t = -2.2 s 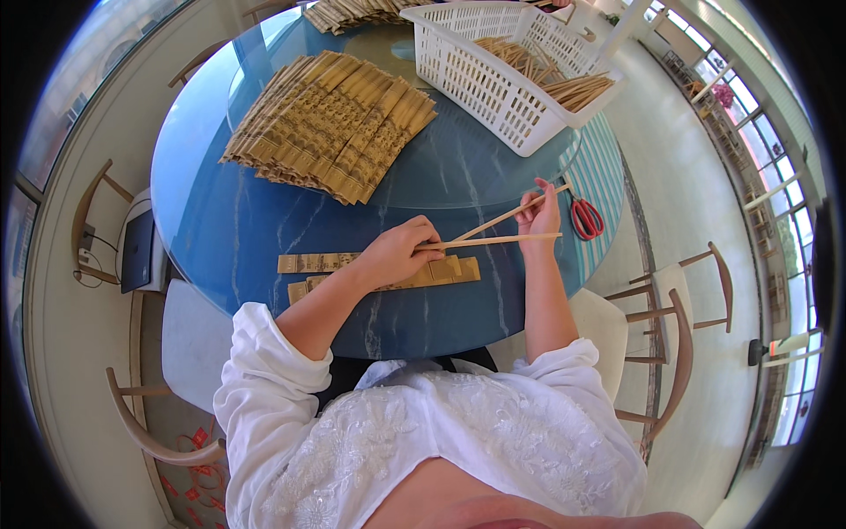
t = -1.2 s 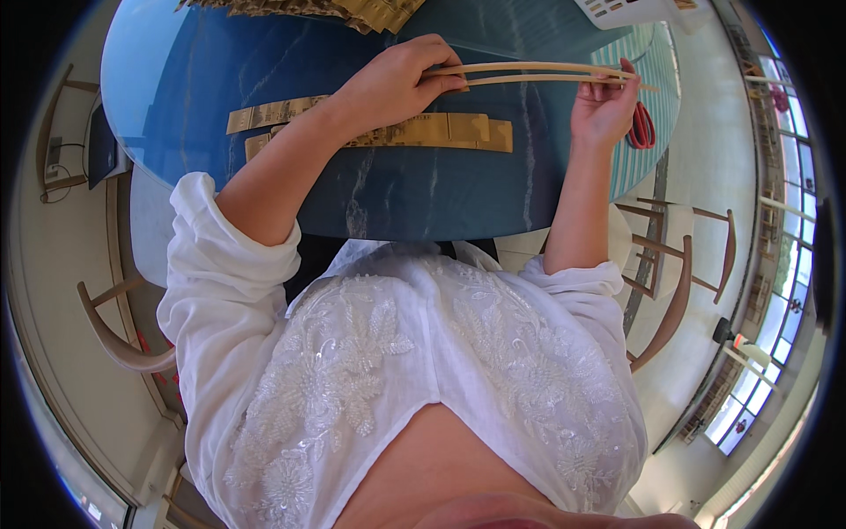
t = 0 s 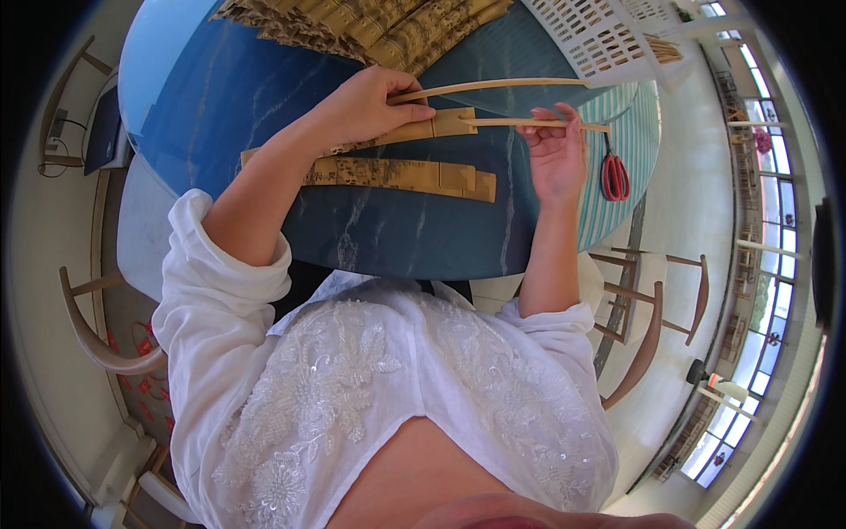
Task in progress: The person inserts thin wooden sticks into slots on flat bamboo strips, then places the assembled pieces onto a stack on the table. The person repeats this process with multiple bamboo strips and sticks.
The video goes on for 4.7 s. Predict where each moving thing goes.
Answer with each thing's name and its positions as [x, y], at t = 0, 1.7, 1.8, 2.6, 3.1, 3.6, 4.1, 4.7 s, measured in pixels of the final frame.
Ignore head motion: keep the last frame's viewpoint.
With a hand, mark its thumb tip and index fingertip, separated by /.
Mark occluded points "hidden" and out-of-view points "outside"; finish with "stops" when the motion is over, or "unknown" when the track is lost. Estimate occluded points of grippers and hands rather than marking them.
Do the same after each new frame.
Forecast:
wooden chopstick: [492, 83] [515, 110] [515, 110] [523, 117] [611, 159] [573, 130] [574, 133] [536, 126]
printed tan chopstick sleeve: [360, 136] [365, 133] [365, 133] [379, 136] [372, 133] stops
right hand: [582, 122]/[555, 104] [486, 130]/[477, 115] [486, 130]/[476, 116] [528, 122]/[520, 106] [622, 146]/[618, 127] [592, 132]/[579, 125] [586, 130]/[577, 129] [528, 123]/[521, 118]

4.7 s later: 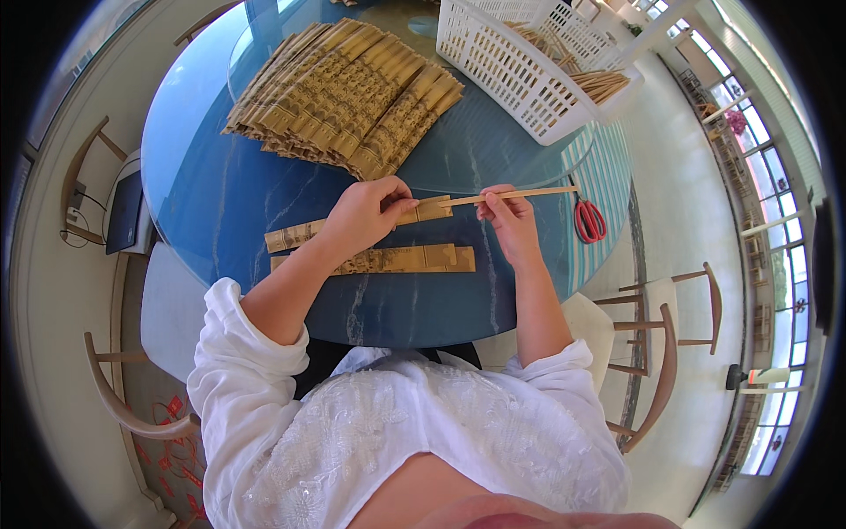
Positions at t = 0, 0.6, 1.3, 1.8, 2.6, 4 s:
wooden chopstick: [497, 196] [467, 193] [448, 199] [528, 186] hidden hidden
printed tan chopstick sleeve: [357, 224] [355, 221] [353, 224] [438, 206] [480, 210] [465, 188]
left hand: [411, 205]/[405, 203] [409, 202]/[401, 199] [411, 199]/[401, 197] [411, 214]/[402, 204] [406, 221]/[408, 216] [368, 200]/[373, 187]
right hand: [490, 195]/[484, 192] [527, 180]/[513, 171] [483, 192]/[475, 195] [551, 182]/[543, 180] [587, 196]/[586, 193] [544, 184]/[552, 174]

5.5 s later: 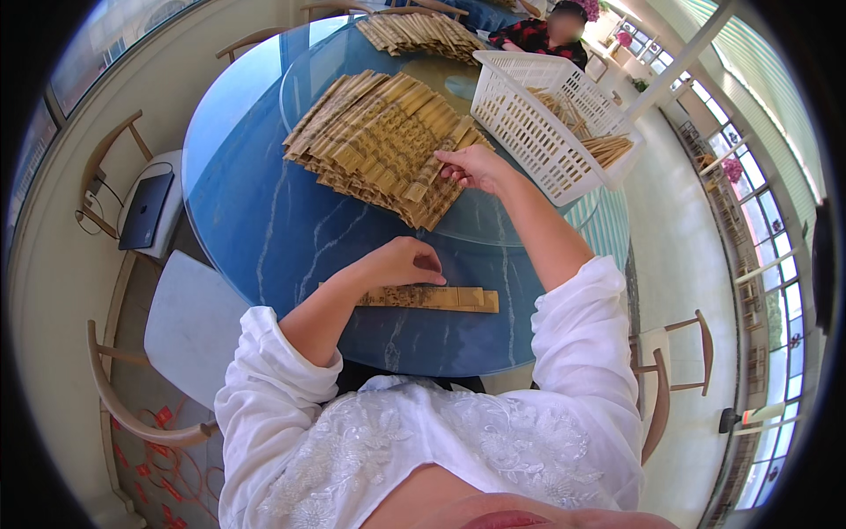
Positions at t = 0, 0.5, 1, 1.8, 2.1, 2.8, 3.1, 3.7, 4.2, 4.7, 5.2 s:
printed tan chopstick sleeve: [438, 161] [457, 180] stops
left hand: [442, 283]/[435, 271] [438, 306]/[441, 278] [438, 311]/[437, 291] [437, 306]/[436, 291] [439, 306]/[436, 291] [439, 302]/[434, 293] [436, 301]/[431, 292] [434, 301]/[428, 292] [436, 303]/[430, 294] [436, 300]/[428, 292] [441, 290]/[441, 286]
right hand: [435, 154]/[443, 169] [494, 102]/[498, 117] [558, 153]/[560, 154] [557, 153]/[559, 160] unknown

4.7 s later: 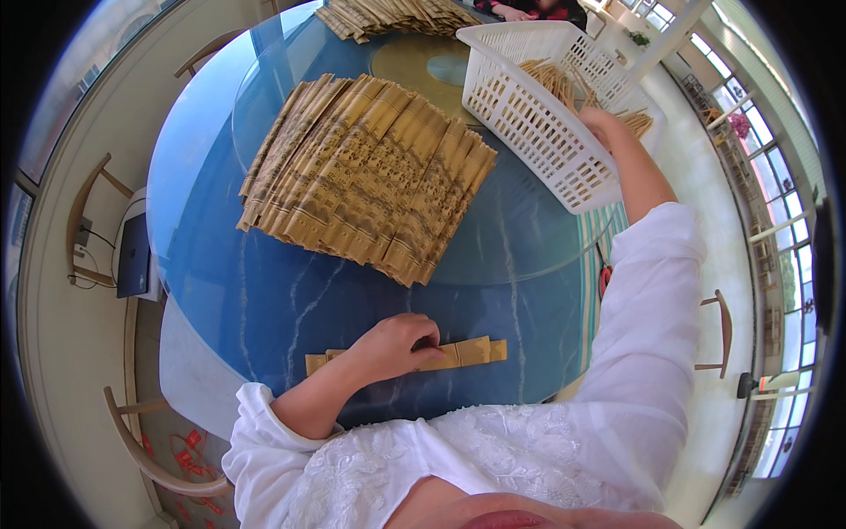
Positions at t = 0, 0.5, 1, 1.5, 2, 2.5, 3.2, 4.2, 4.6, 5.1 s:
wooden chopstick: hidden hidden [436, 227] [398, 250] [411, 253] [417, 267] [411, 270] [411, 268] [406, 313] [438, 291]
wooden chopstick: hidden hidden [460, 228] [422, 251] [449, 229] [428, 245] [430, 247] [448, 229] [524, 201] [443, 247]
left hand: [440, 356]/[430, 345] [445, 341]/[444, 333] [461, 317]/[462, 294] [444, 296]/[456, 283] [450, 304]/[457, 295] [460, 314]/[466, 304] [440, 290]/[450, 279] [440, 288]/[453, 278] [427, 300]/[438, 282] [433, 310]/[456, 282]
right hand: [566, 125]/[566, 133] [635, 122]/[632, 132] [503, 301]/[494, 312] [475, 309]/[457, 310] [489, 302]/[469, 294] [474, 311]/[458, 298] [482, 308]/[465, 296] [491, 302]/[479, 297] [519, 279]/[508, 278] [470, 317]/[449, 320]

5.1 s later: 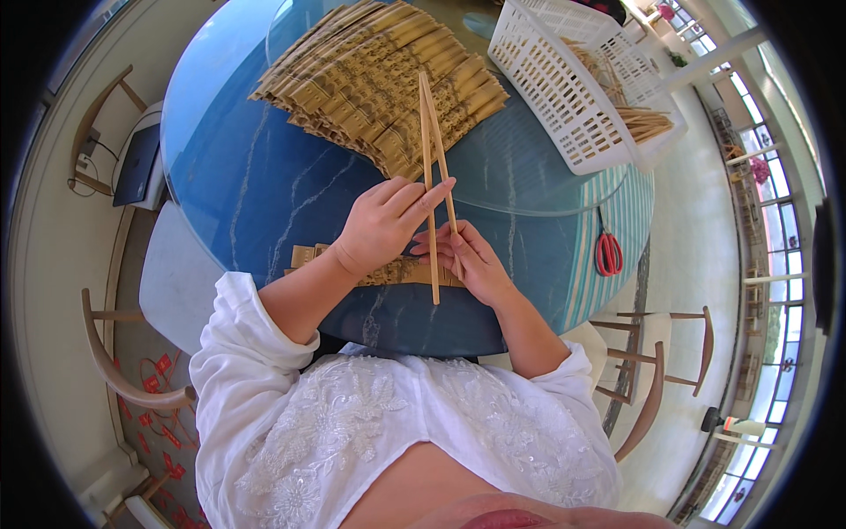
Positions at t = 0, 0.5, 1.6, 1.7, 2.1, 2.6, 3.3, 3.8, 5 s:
printed tan chopstick sleeve: [387, 270] [387, 270] [389, 261] [390, 261] [381, 257] [376, 256] [366, 267] [370, 280] [352, 252]
wooden chopstick: [430, 189] [435, 180] [524, 204] [525, 217] [514, 274] [510, 293] [500, 300] [501, 299] [469, 298]
wooden chopstick: [442, 156] [445, 165] [531, 199] [532, 213] [522, 268] [520, 283] [511, 288] [504, 293] [435, 262]
left hand: [421, 212]/[449, 180] [424, 219]/[455, 179] [433, 281]/[452, 255] [434, 280]/[452, 255] [421, 279]/[436, 262] [438, 280]/[446, 267] [443, 274]/[441, 268] [449, 287]/[447, 279] [417, 293]/[425, 287]
right hand: [457, 231]/[436, 232] [450, 236]/[428, 228] [528, 260]/[536, 240] [532, 273]/[538, 255] [545, 318]/[543, 319] [545, 325]/[548, 325] [548, 324]/[552, 323] [554, 316]/[563, 311] [491, 309]/[499, 302]

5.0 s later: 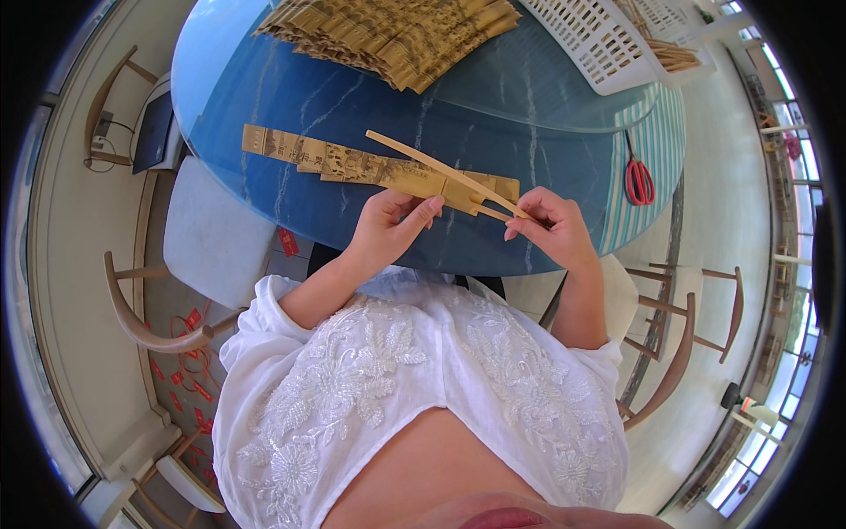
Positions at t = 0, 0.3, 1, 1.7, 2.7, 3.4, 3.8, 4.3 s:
printed tan chopstick sleeve: [364, 164] [356, 152] [369, 163] [378, 157] [351, 156] [342, 151] [360, 158] [356, 158]
wooden chopstick: [452, 173] [495, 146] [505, 119] [475, 120] [501, 158] [525, 206] [488, 195] [483, 190]
left hand: [432, 202]/[441, 198] [401, 182]/[406, 179] [422, 197]/[428, 191] [424, 192]/[438, 189] [393, 168]/[403, 164] [388, 170]/[399, 166] [400, 174]/[411, 172] [397, 172]/[408, 168]
right hand: [513, 223]/[521, 216] [527, 218]/[530, 214] [507, 214]/[506, 209] [488, 216]/[476, 197] [559, 220]/[557, 200] [588, 240]/[587, 222] [556, 228]/[554, 210] [552, 226]/[552, 201]

